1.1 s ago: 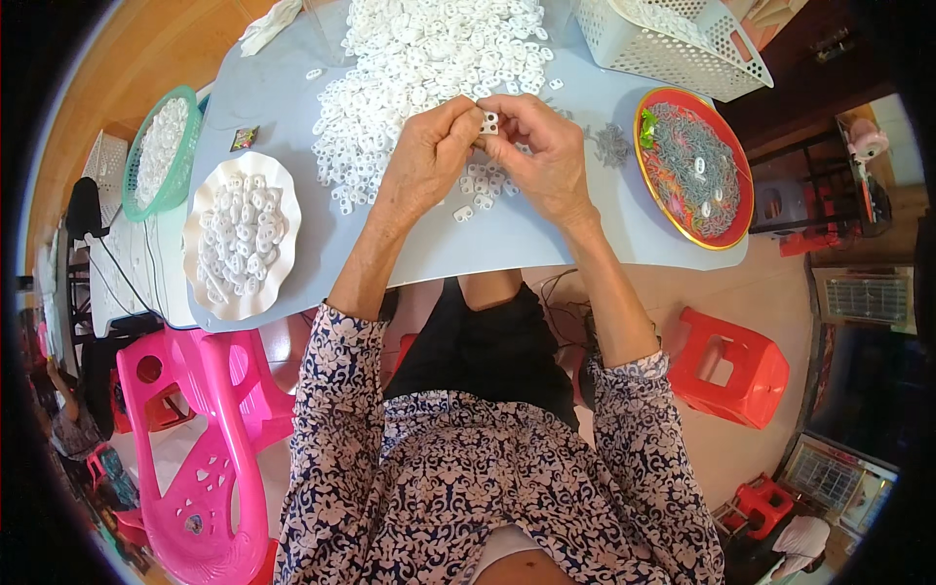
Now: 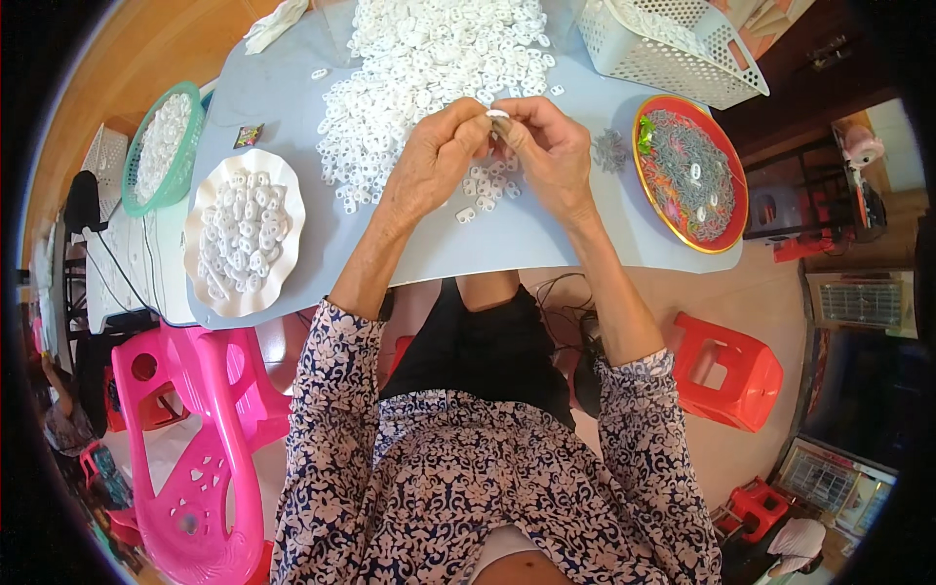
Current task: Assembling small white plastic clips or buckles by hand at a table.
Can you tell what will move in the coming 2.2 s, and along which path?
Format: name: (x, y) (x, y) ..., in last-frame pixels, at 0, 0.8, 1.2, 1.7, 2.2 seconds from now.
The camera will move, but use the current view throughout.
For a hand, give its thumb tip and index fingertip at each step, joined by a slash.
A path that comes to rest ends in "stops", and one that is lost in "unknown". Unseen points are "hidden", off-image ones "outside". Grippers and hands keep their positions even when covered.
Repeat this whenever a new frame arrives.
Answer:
small white plastic clip: hidden hidden (478, 105) (483, 143) (483, 143)
left hand: (479, 122)/(484, 139) (399, 88)/(417, 84) (420, 93)/(437, 96) (417, 93)/(437, 100) (425, 93)/(444, 102)
right hand: (496, 122)/(492, 114) (516, 81)/(509, 71) (489, 108)/(484, 97) (484, 116)/(482, 105) (480, 117)/(484, 113)

